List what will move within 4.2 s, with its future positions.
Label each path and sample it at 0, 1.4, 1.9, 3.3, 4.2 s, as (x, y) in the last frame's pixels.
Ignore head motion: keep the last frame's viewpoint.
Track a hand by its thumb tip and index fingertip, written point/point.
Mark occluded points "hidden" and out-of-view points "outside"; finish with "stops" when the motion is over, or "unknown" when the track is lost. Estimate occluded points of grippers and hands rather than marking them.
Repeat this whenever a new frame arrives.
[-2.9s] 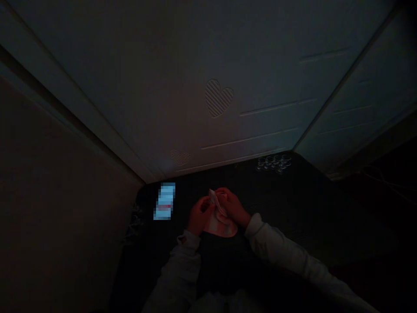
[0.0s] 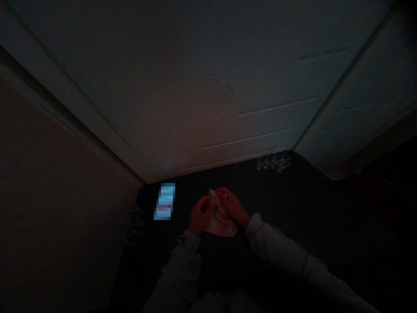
left hand: (214, 205)/(212, 198) (214, 205)/(212, 198) (214, 205)/(213, 199) (214, 206)/(212, 198) (207, 200)/(207, 196)

